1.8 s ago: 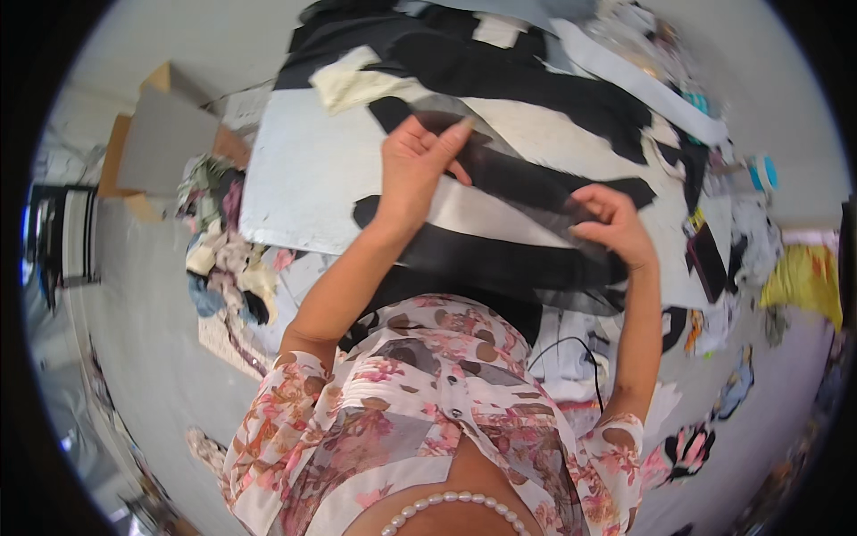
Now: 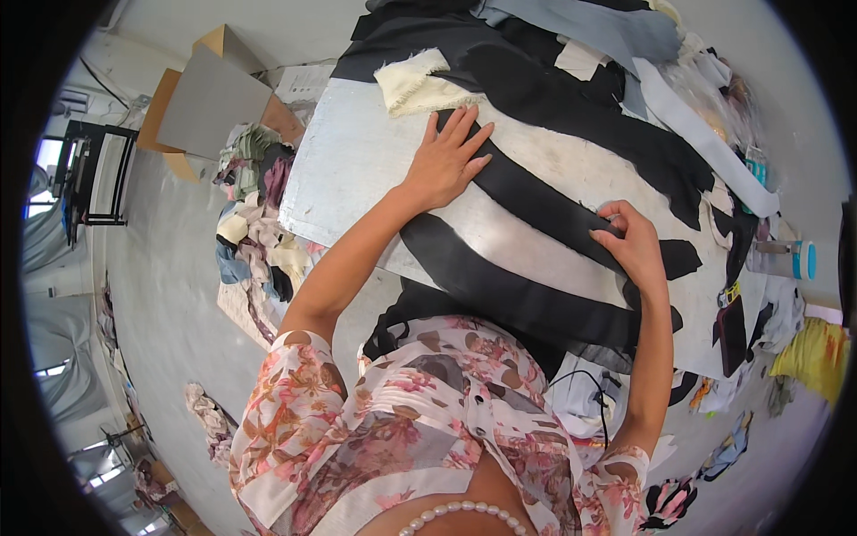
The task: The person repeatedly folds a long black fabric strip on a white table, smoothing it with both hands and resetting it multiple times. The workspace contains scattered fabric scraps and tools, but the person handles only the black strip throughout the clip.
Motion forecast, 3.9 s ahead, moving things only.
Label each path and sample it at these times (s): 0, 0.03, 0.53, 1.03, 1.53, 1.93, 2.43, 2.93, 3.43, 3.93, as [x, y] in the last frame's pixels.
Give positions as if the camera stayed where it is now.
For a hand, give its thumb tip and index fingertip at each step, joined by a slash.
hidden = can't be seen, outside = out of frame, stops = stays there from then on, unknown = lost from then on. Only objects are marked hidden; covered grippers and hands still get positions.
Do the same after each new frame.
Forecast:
sheer black fabric strip: [552, 214] [553, 214] [563, 218] [571, 227] [567, 222] [568, 220] [568, 220] [537, 203] stops
long black fabric strip: [589, 118] [589, 118] [589, 118] [589, 118] [589, 118] [589, 118] [589, 118] [589, 118] [606, 123] [592, 122]
left hand: [487, 159]/[492, 124] [488, 160]/[491, 124] [527, 242]/[546, 188] [561, 283]/[593, 225] [576, 295]/[604, 238] [599, 312]/[634, 259] [597, 312]/[632, 262] [608, 297]/[635, 255] [496, 169]/[498, 156] [535, 68]/[531, 76]
right hand: [596, 237]/[605, 219] [596, 237]/[605, 218] [610, 238]/[619, 220] [622, 244]/[634, 224] [644, 253]/[656, 232] [674, 263]/[684, 245] [689, 250]/[695, 243] [585, 126]/[588, 122] [513, 72]/[516, 77] [547, 50]/[534, 28]

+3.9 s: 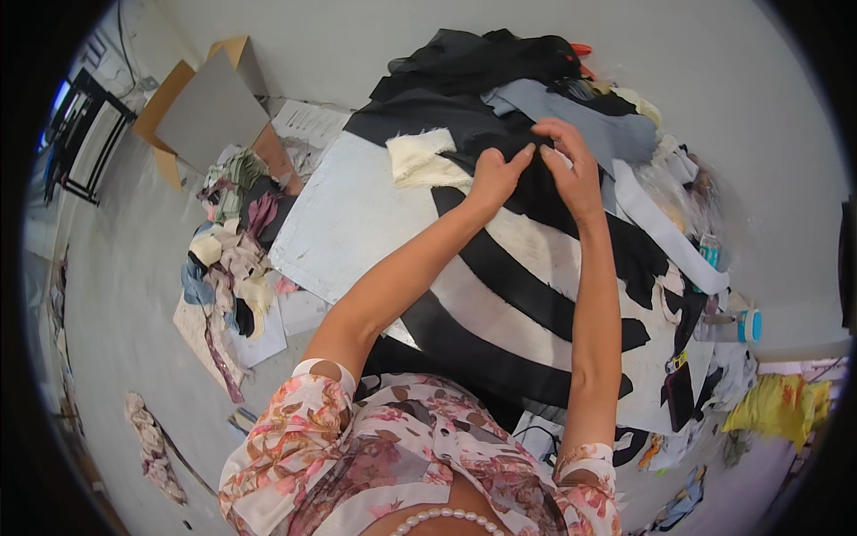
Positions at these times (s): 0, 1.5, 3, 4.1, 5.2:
long black fabric strip: [569, 214] [514, 287] [529, 300] [521, 292] [518, 291]
left hand: [529, 162]/[523, 167] [450, 194]/[436, 207] [509, 335]/[537, 282] [566, 376]/[594, 328] [563, 378]/[595, 332]
right hand: [546, 151]/[540, 130] [553, 330]/[567, 319] [560, 312]/[576, 296] [606, 331]/[618, 315] [633, 317]/[628, 320]

